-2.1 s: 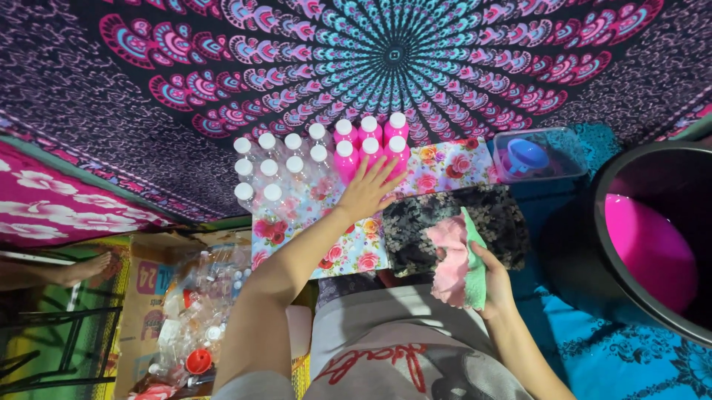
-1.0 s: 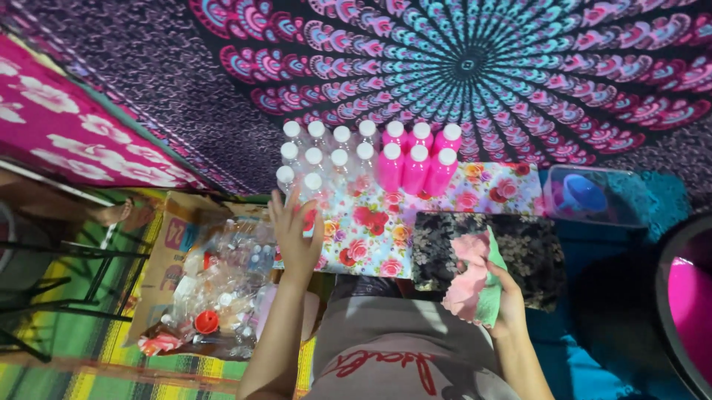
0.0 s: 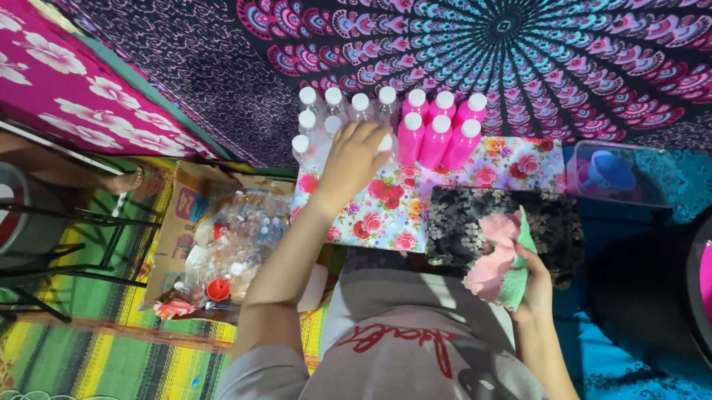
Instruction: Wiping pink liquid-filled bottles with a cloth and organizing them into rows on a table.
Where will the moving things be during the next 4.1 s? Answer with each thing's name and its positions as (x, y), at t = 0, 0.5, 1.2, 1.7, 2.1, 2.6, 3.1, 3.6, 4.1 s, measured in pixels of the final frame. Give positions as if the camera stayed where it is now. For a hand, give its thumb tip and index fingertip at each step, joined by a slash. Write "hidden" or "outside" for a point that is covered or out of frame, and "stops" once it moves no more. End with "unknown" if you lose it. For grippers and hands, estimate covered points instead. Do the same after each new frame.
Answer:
pink and green cloth: (501, 260) (500, 256) (498, 256) (512, 260) (512, 260) (499, 256) (491, 253) stops
empty clear plastic bottle: (380, 153) (357, 194) (348, 186) (348, 191) (348, 191) (348, 191) (348, 191) (348, 191) (342, 190)
empty clear plastic bottle: (386, 111) (386, 111) (386, 111) (390, 109) (391, 102) (322, 133) (300, 184) (310, 174) (303, 187)
left hand: (387, 153)/(391, 128) (367, 202)/(371, 180) (358, 194)/(357, 165) (389, 106)/(394, 87) (384, 92)/(388, 76) (309, 139)/(294, 102) (303, 189)/(291, 169) (316, 177)/(303, 155) (353, 192)/(331, 172)
right hand: (520, 240)/(507, 233) (519, 241)/(506, 235) (517, 240)/(504, 235) (533, 244)/(517, 237) (531, 245)/(519, 233) (517, 244)/(504, 226) (507, 236)/(495, 230) stops

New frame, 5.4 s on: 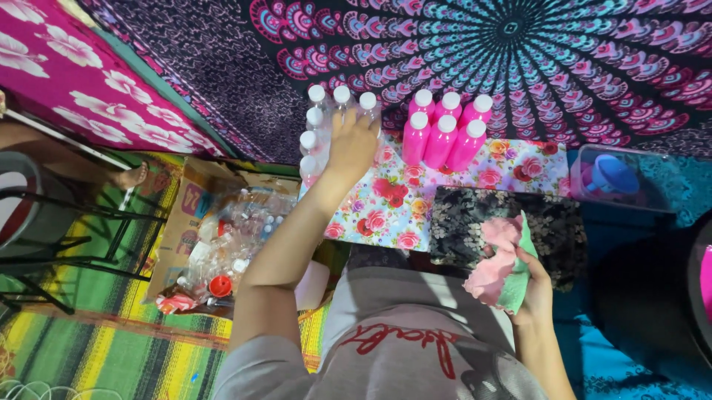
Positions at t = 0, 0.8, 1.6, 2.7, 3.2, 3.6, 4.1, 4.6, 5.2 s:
pink and green cloth: (502, 262) (479, 249) (468, 230) (481, 249) (503, 232) (499, 223) (493, 239) (476, 259) (475, 256)
empty clear plastic bottle: (365, 139) (459, 245) (442, 214) (462, 217) (482, 226) (482, 224) (463, 220) (457, 222) (465, 225)
white bottle cap: hidden (466, 227) (430, 190) (440, 188) (464, 238) (467, 246) (434, 202) (439, 189) (452, 196)
left hand: (376, 138)/(377, 122) (473, 241)/(476, 217) (432, 193)/(443, 189) (450, 185)/(454, 179) (485, 248)/(472, 224) (486, 255)/(473, 234) (446, 199)/(446, 196) (432, 186)/(447, 185) (441, 195)/(460, 186)
right hand: (519, 247)/(507, 240) (478, 250)/(475, 241) (463, 243)/(461, 227) (499, 225)/(483, 227) (519, 214)/(492, 210) (516, 208)/(489, 214) (495, 234)/(498, 222) (456, 264)/(476, 252) (501, 238)/(472, 239)

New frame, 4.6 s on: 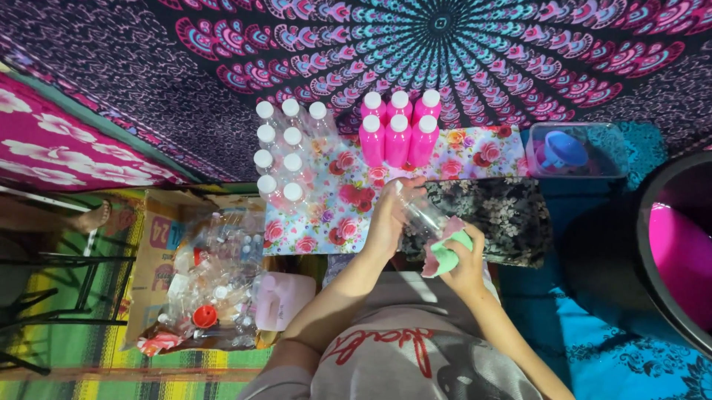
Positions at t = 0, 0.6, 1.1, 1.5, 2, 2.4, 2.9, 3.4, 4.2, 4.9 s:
pink and green cloth: (447, 249) (445, 246) (469, 236) (465, 242) (468, 239) (531, 197) (540, 196) (503, 249) (462, 208) (428, 226)
empty clear plastic bottle: (424, 216) (431, 218) (438, 208) (437, 213) (448, 208) (510, 211) (493, 213) (474, 214) (448, 247) (440, 202)
white bottle cap: (399, 188) (412, 193) (415, 183) (413, 185) (378, 186) (372, 187) (366, 188) (360, 190) stops
left hand: (393, 185)/(408, 182) (402, 193)/(421, 181) (409, 184)/(411, 172) (412, 190)/(417, 174) (390, 188)/(382, 177) (372, 194)/(371, 178) (372, 195)/(370, 180) (450, 221)/(457, 210) (446, 227)/(458, 247) (426, 203)/(436, 200)
right hand: (429, 257)/(446, 243) (467, 225)/(441, 230) (446, 246)/(471, 223) (448, 247)/(466, 228) (466, 244)/(467, 229) (513, 218)/(543, 191) (528, 215)/(556, 189) (478, 245)/(504, 241) (471, 208)/(467, 191) (433, 247)/(439, 214)

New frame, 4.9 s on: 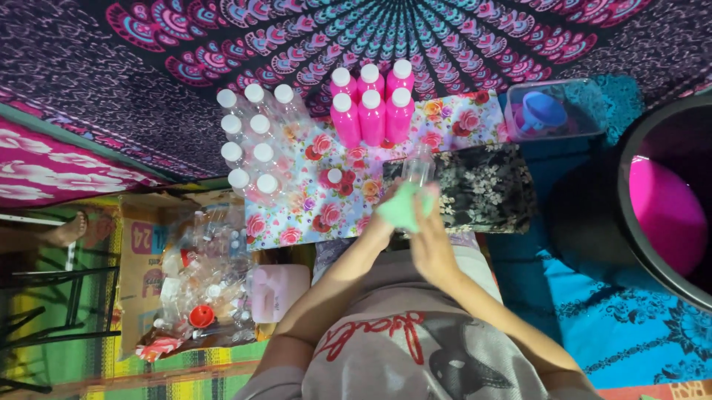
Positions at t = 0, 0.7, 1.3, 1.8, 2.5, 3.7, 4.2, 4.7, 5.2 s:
pink and green cloth: (405, 207) (436, 179) (449, 174) (448, 192) (450, 194) (447, 201) (484, 178) (421, 204) (428, 216)
empty clear plastic bottle: (416, 180) (435, 207) (428, 194) (419, 196) (418, 203) (422, 197) (416, 191) (372, 180) (396, 191)
left hand: (403, 183)/(413, 179) (416, 195)/(423, 193) (441, 220)/(423, 184) (409, 203)/(419, 178) (409, 228)/(410, 196) (424, 212)/(443, 182) (423, 213)/(411, 170) (388, 173)/(373, 154) (417, 196)/(392, 170)
right hand: (412, 227)/(415, 193) (468, 170)/(446, 175) (461, 190)/(457, 171) (428, 217)/(436, 203) (437, 210)/(434, 209) (461, 180)/(442, 194) (480, 182)/(473, 186) (409, 230)/(404, 211) (445, 201)/(436, 199)

